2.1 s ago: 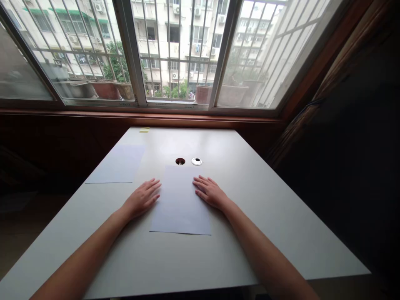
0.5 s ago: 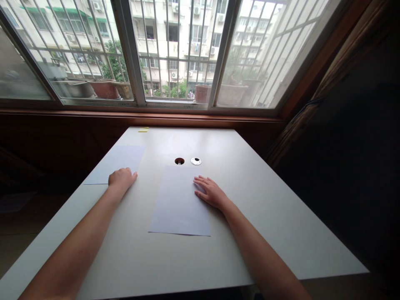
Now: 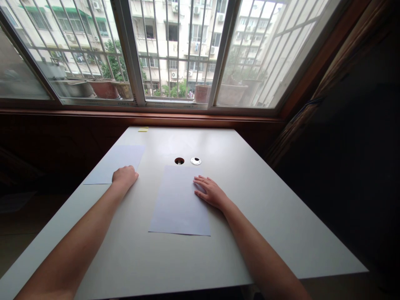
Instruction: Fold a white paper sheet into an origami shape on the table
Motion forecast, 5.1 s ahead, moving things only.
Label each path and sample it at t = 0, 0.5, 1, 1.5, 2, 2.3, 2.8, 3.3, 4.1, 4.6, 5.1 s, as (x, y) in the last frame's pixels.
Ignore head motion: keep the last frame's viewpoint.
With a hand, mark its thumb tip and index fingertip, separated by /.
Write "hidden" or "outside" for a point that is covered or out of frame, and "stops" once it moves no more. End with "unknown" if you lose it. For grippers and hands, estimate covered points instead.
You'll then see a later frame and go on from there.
white paper sheet: (116, 163) (116, 163) (117, 162) (119, 165) (121, 166) (126, 167) (137, 174) (143, 179) (156, 203) (157, 208) (156, 208)
left hand: (135, 174)/(131, 173) (132, 174)/(134, 162) (128, 169)/(125, 174) (128, 170)/(127, 173) (131, 170)/(129, 172) (135, 173)/(134, 174) (147, 190)/(148, 191) (152, 197)/(151, 200) (171, 237)/(170, 237) (159, 211)/(162, 198) (155, 214)/(159, 198)
right hand: (197, 192)/(193, 182) (197, 192)/(193, 183) (196, 192)/(193, 183) (196, 192)/(193, 183) (197, 192)/(192, 184) (196, 192)/(193, 183) (196, 191)/(193, 182) (196, 189)/(194, 181) (199, 184)/(196, 178) stops

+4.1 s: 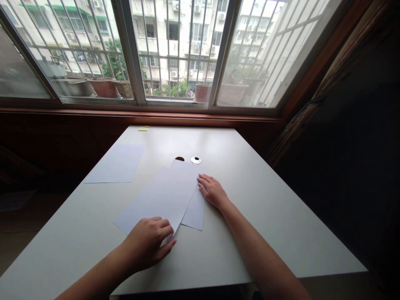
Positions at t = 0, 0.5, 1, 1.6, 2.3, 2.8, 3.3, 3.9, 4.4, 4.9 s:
white paper sheet: (182, 194) (183, 196) (184, 196) (178, 190) (178, 190) (178, 190) (178, 190) (178, 190) (175, 190) (170, 205)
white paper sheet: (158, 205) (158, 209) (157, 209) (170, 208) (166, 205) (162, 202) (163, 202) (164, 202) (166, 201) (190, 192)
left hand: (173, 240)/(172, 239) (160, 213)/(163, 199) (156, 215)/(160, 200) (173, 220)/(174, 200) (156, 207)/(159, 194) (154, 202)/(157, 190) (155, 203)/(157, 190) (154, 202)/(156, 190) (152, 199)/(153, 188) (150, 204)/(155, 193)
right hand: (200, 185)/(197, 179) (200, 186)/(197, 180) (201, 186)/(198, 179) (198, 185)/(196, 177) (197, 192)/(194, 183) (186, 231)/(178, 217) (186, 221)/(171, 210) (186, 207)/(183, 197) (187, 208)/(187, 190) (218, 184)/(218, 180)

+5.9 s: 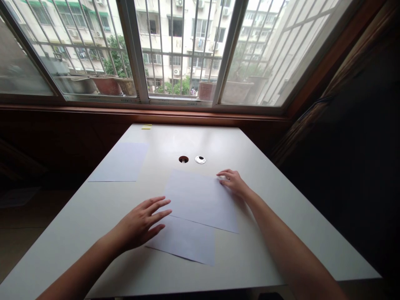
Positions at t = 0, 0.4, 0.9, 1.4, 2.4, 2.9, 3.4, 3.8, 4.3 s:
white paper sheet: (188, 223) (191, 221) (193, 218) (193, 217) (192, 215) stops
left hand: (163, 225)/(174, 213) (174, 235)/(185, 218) (177, 226)/(178, 201) (164, 194)/(170, 184) (164, 196)/(169, 182) (164, 195)/(169, 183) (163, 195)/(168, 179) (164, 195)/(167, 179) unknown
right hand: (221, 180)/(217, 177) (204, 200)/(199, 186) (213, 196)/(208, 183) (212, 192)/(205, 180) (204, 193)/(198, 181) (214, 190)/(214, 179) (210, 188)/(210, 177) (210, 187)/(209, 176) unknown

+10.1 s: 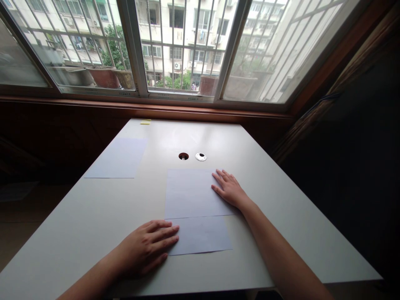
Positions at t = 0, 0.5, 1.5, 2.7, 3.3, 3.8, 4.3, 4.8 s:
left hand: (163, 254)/(181, 239) (166, 245)/(181, 232) (173, 178)/(171, 171) (173, 176)/(175, 169) (171, 177)/(173, 171) (171, 175)/(177, 170) (173, 172)/(176, 166) (173, 172)/(175, 167)

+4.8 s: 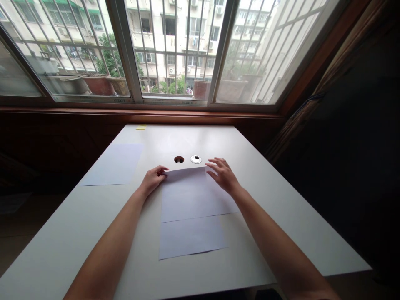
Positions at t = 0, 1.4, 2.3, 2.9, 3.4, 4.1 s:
right hand: (209, 171)/(205, 165) (203, 170)/(200, 169) (204, 173)/(201, 172) (204, 173)/(201, 172) (204, 173)/(202, 172) (196, 189)/(194, 191)

